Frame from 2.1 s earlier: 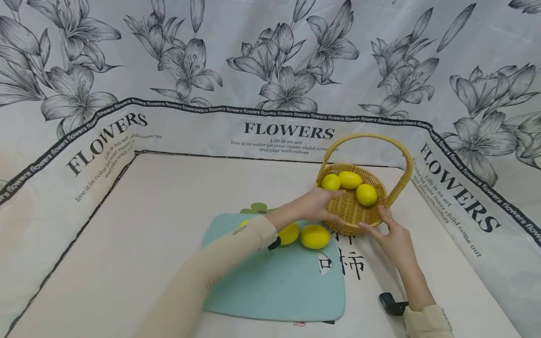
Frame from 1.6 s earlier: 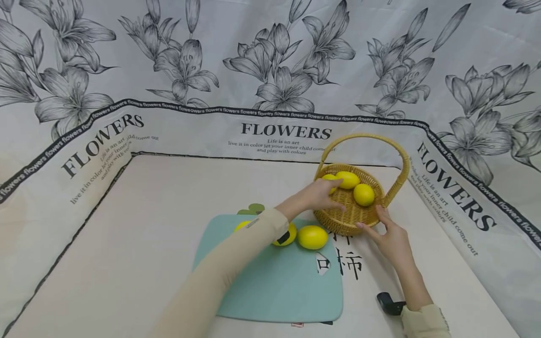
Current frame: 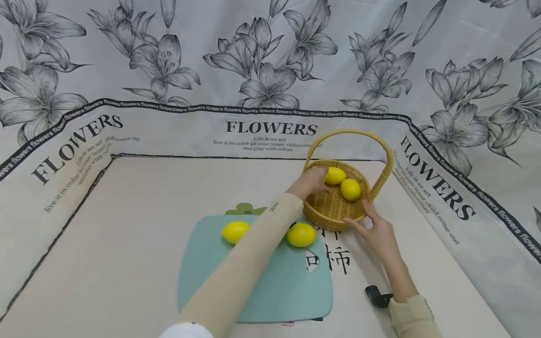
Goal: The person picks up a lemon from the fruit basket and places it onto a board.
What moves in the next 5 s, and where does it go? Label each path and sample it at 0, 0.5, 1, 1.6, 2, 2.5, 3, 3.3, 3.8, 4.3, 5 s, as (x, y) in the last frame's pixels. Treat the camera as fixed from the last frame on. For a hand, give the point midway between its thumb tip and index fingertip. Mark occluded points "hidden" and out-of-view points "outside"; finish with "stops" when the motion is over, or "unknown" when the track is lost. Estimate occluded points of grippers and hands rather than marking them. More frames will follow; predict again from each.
yellow lemon: hidden hidden hidden (325, 182) (328, 180) (333, 180) (333, 183) (332, 184) (329, 191) (316, 201) (292, 219)
left hand: (338, 180) (336, 183) (329, 182) (333, 185) (338, 179) (344, 178) (345, 180) (345, 181) (341, 187) (329, 198) (305, 216)

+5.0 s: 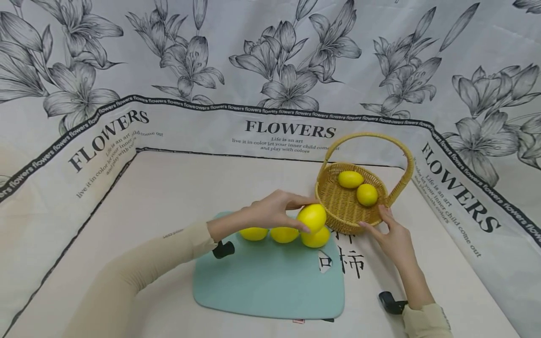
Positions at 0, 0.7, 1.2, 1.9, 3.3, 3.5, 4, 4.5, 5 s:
yellow lemon: (311, 219) (268, 237) (248, 259) (238, 266) stops
left hand: (323, 216) (279, 234) (259, 255) (249, 261) (253, 241) (266, 226) (310, 206) (329, 201) (342, 197)

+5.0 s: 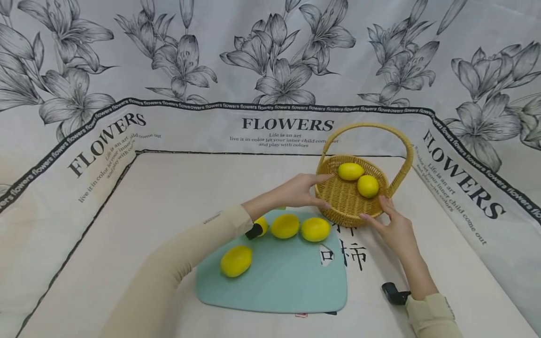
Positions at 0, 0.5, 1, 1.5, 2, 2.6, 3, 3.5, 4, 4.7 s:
left hand: (340, 191) (351, 188) (359, 184) (366, 182) (377, 182) (380, 184) (382, 184) (381, 188) (379, 187) (376, 189)

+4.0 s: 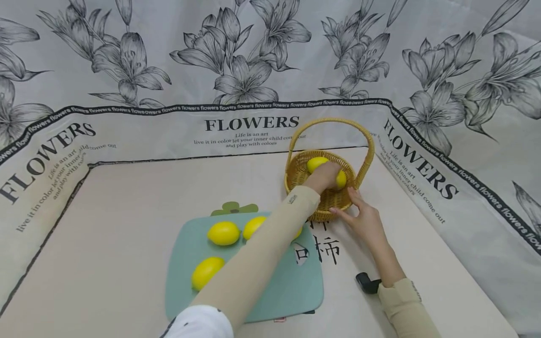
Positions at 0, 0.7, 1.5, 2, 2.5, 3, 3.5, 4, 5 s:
yellow lemon: (339, 178) (334, 179) (336, 175) (332, 175) (322, 182) (312, 203) (291, 226) (263, 247) (241, 265)
left hand: (347, 179) (345, 182) (348, 175) (344, 173) (334, 178) (323, 198) (305, 221) (276, 243) (255, 261)

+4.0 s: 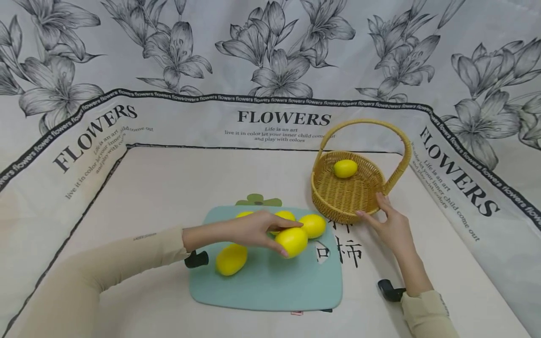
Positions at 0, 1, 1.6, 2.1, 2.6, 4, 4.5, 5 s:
yellow lemon: (291, 242) (266, 257) (271, 265) (270, 269) (266, 274) stops
left hand: (304, 239) (281, 255) (280, 259) (281, 259) (286, 259) (314, 205) (328, 193) (342, 186)

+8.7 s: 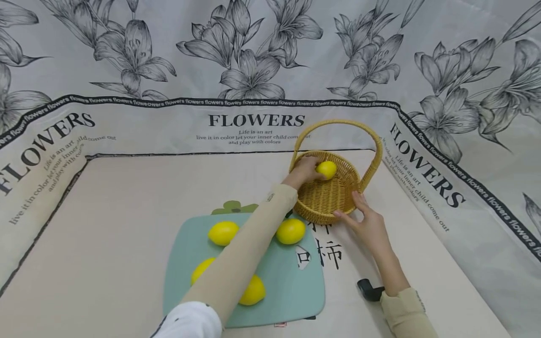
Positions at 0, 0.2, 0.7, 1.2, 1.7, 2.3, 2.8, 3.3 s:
yellow lemon: (325, 170) (326, 170) (330, 169) (333, 169) (331, 174) (315, 187) (304, 209) (287, 237)
left hand: (332, 171) (331, 172) (336, 168) (340, 166) (335, 171) (319, 183) (305, 202) (291, 231)

